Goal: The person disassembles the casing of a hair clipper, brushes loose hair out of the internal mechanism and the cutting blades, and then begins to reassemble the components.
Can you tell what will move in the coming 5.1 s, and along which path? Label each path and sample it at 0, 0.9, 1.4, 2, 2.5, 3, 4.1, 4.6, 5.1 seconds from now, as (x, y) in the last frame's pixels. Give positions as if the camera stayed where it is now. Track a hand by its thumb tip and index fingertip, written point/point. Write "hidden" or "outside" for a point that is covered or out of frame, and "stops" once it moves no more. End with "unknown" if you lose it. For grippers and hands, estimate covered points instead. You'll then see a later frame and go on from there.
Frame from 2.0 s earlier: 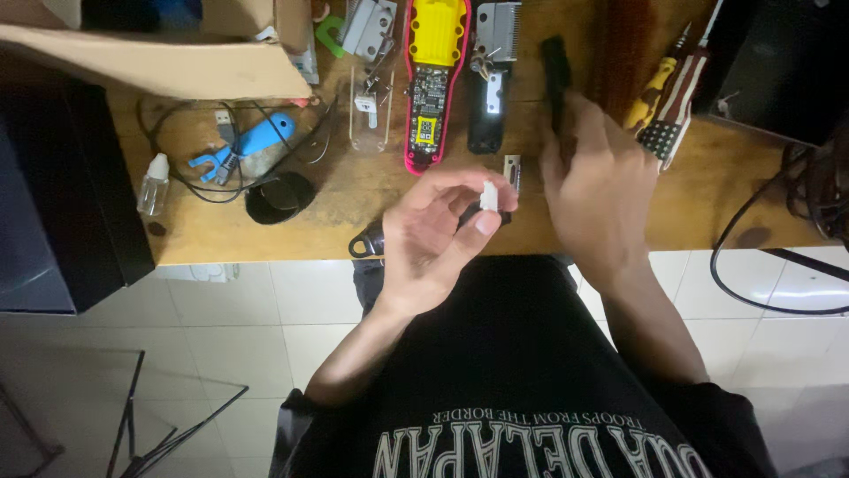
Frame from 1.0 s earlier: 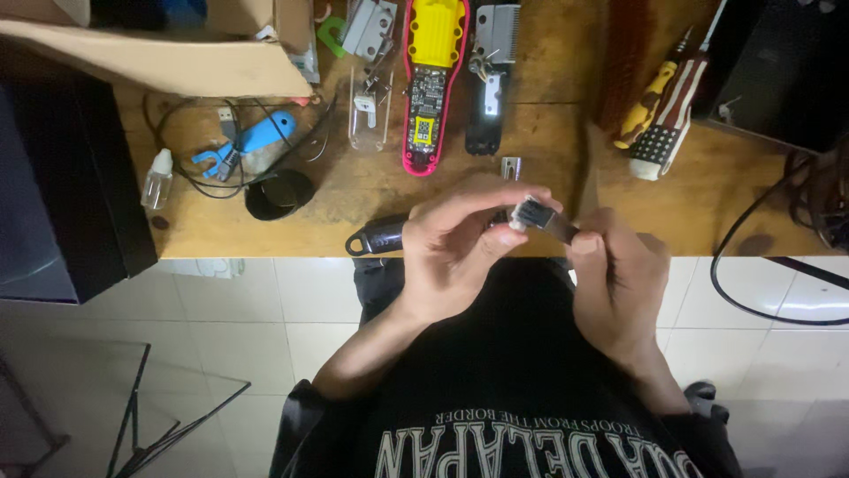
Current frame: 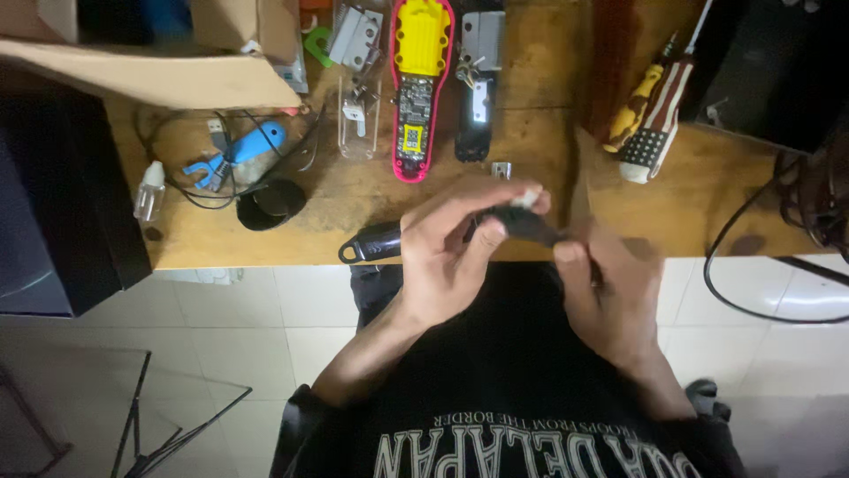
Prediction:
black cleaning brush: (544, 232) (550, 228) (568, 219) (564, 219) (553, 238) (673, 189) (757, 196) (608, 219) (626, 184)
small white plastic clipper part: (527, 199) (528, 202) (526, 213) (523, 214) (539, 208) (550, 218) (600, 194) (582, 175) (565, 165)
left hand: (509, 226)/(519, 188) (517, 221)/(520, 190) (523, 226)/(525, 197) (523, 227)/(526, 191) (526, 236)/(532, 197) (539, 236)/(553, 203) (583, 210)/(581, 157) (560, 184)/(558, 171) (542, 175)/(543, 153)
right hand: (565, 244)/(570, 260) (575, 235)/(580, 253) (595, 229)/(585, 243) (585, 224)/(582, 242) (579, 243)/(571, 262) (642, 214)/(618, 214) (611, 202)/(670, 229) (635, 214)/(626, 219) (649, 199)/(630, 222)

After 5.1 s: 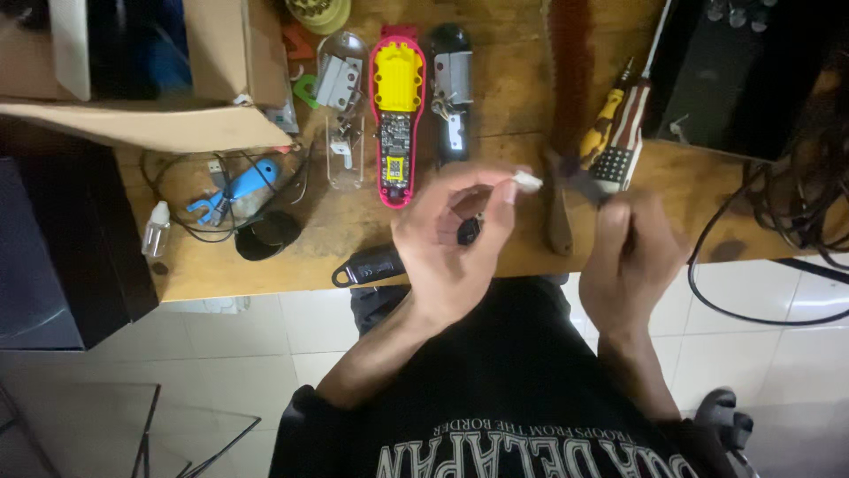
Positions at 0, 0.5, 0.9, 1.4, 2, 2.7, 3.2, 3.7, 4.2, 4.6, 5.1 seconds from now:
black cleaning brush: (593, 190) (594, 185) (569, 211) (573, 210) (561, 204) (548, 213) (595, 223) (707, 188) (697, 198) (678, 181) (547, 209)
small white plastic clipper part: (527, 181) (532, 211) (533, 211) (535, 213) (534, 207) (524, 205) (524, 220) (559, 240) (542, 225) (528, 209) (518, 198)
left hand: (506, 191)/(505, 170) (515, 212)/(514, 193) (517, 217)/(516, 201) (513, 215)/(512, 202) (519, 212)/(517, 198) (508, 207)/(509, 188) (512, 218)/(517, 201) (532, 251)/(520, 214) (528, 235)/(527, 212) (511, 217)/(510, 196) (501, 205)/(500, 193)
right hand: (615, 203)/(601, 225) (626, 192)/(607, 225) (602, 218)/(594, 256) (611, 215)/(589, 210) (593, 209)/(583, 245) (579, 223)/(571, 252) (616, 225)/(587, 234) (576, 240)/(630, 248) (563, 220)/(620, 249) (618, 225)/(619, 235) (562, 220)/(558, 242)

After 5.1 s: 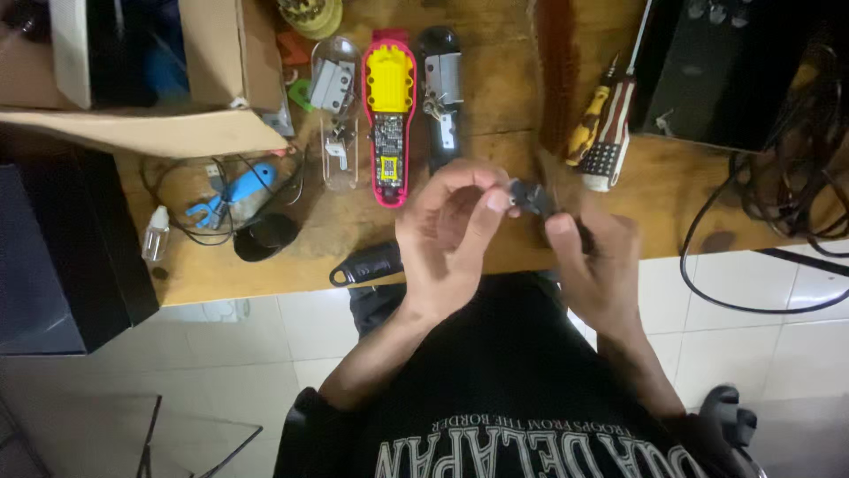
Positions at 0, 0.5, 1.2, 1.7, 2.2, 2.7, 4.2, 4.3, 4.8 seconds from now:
black cleaning brush: (544, 204) (531, 217) (546, 189) (540, 188) (542, 208) (559, 197) (682, 137) (659, 124) (568, 71)
small white plastic clipper part: (513, 194) (518, 192) (503, 195) (494, 193) (495, 203) (490, 216) (503, 196) stops
left hand: (497, 201)/(496, 189) (498, 204)/(498, 183) (486, 199)/(486, 184) (477, 199)/(475, 181) (477, 206)/(476, 191) (466, 218)/(463, 201) (515, 280)/(538, 189) (515, 289)/(560, 194) (374, 249)/(354, 142)
right hand: (558, 216)/(554, 237) (552, 230)/(555, 240) (564, 206)/(562, 229) (558, 204)/(554, 206) (557, 213)/(559, 230) (562, 205)/(551, 240) (571, 241)/(578, 222) (636, 226)/(616, 213) (599, 124)/(630, 124)

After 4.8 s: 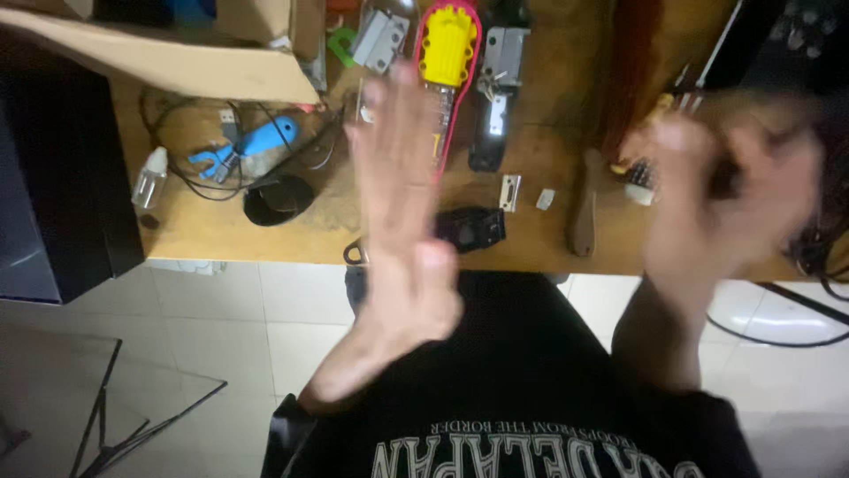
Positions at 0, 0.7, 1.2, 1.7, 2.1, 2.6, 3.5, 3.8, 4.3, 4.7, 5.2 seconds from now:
black cleaning brush: (651, 80) (558, 16) (705, 134) (736, 169) (747, 166) outside outside outside outside outside outside
small metal tension spring: (488, 84) (517, 77) (538, 156) (541, 184) (566, 193) (783, 268) (794, 288) (714, 254) hidden hidden hidden
left hand: (438, 229)/(428, 112) (412, 216)/(412, 171) (499, 192)/(486, 163) (524, 206)/(523, 193) (547, 213)/(548, 198) (746, 274)/(774, 262) (715, 267)/(716, 266) (692, 251)/(694, 234) (596, 211)/(604, 189) (588, 208)/(592, 184) (549, 177)/(554, 178)
right hand: (677, 139)/(709, 144) (529, 71)/(561, 83) (569, 141)/(625, 170) (583, 171)/(639, 202) (593, 208)/(660, 220) (727, 272)/(795, 297) (814, 313)/(843, 376) (785, 291)/(805, 297) (834, 284)/(844, 276) (779, 281)/(843, 343) (786, 305)/(809, 284)

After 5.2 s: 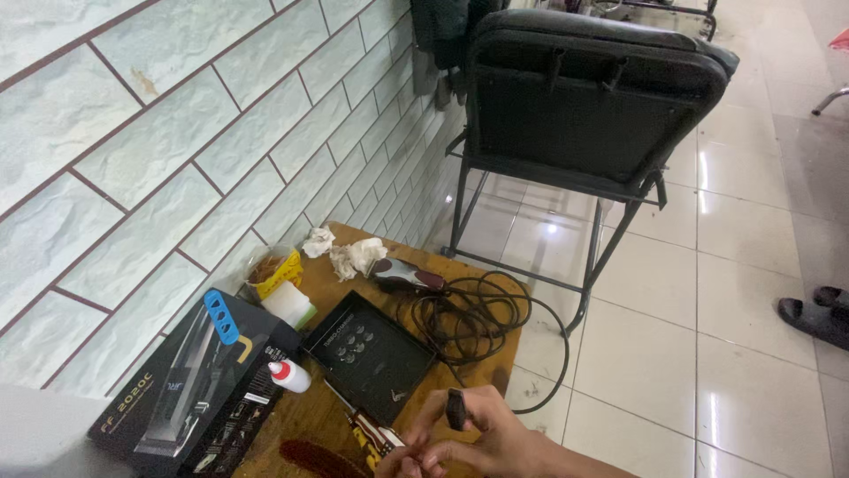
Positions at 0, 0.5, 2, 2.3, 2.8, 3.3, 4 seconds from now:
black cleaning brush: (456, 410) (458, 400) (462, 408) (445, 418) (482, 392) (517, 416) (517, 420)
left hand: (408, 449)/(416, 438) (425, 443)/(432, 436) (426, 451)/(431, 443) (420, 457)/(424, 448) (425, 444)/(425, 437) (484, 410)/(484, 403) (476, 426)/(476, 421)
right hand: (423, 461)/(419, 441) (426, 458)/(473, 419) (436, 472)/(432, 451) (442, 470)/(427, 438) (475, 419)/(485, 410) (531, 418)/(536, 437) (521, 420)/(532, 439)

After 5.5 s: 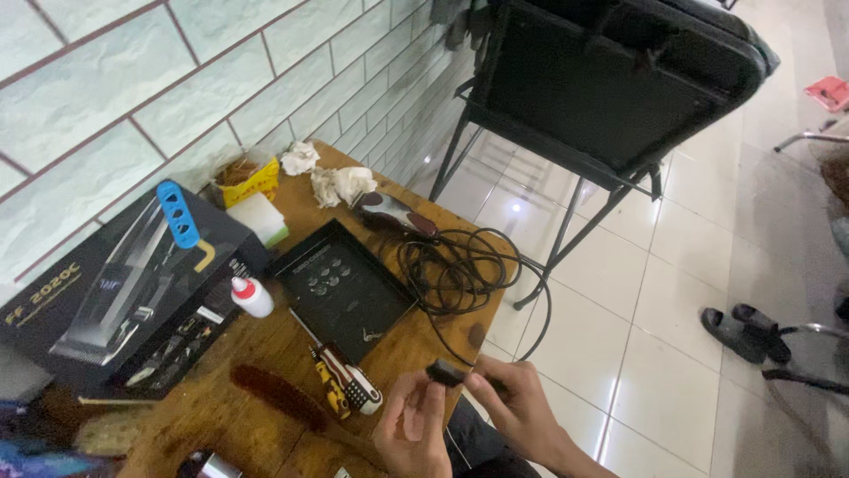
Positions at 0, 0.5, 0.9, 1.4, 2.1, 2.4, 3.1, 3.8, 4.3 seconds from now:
black cleaning brush: (458, 377) (452, 379) (456, 374) (406, 387) (468, 390) (504, 385) (470, 385) (497, 393) (442, 407)
small metal tension spring: hidden (438, 392) (405, 403) (347, 422) (449, 402) hidden hidden hidden hidden
left hand: (435, 385)/(433, 378) (431, 390)/(436, 384) (385, 402)/(386, 394) (344, 437)/(338, 422) (431, 406)/(434, 398) (463, 400)/(468, 393) (436, 390)/(440, 380) (458, 394)/(459, 379) (377, 402)/(371, 393)
right hand: (470, 375)/(472, 393) (467, 381)/(463, 393) (472, 376)/(473, 398) (414, 387)/(430, 399) (461, 406)/(460, 388) (487, 401)/(489, 398) (466, 398)/(475, 393) (484, 404)/(487, 392) (473, 403)/(472, 407)

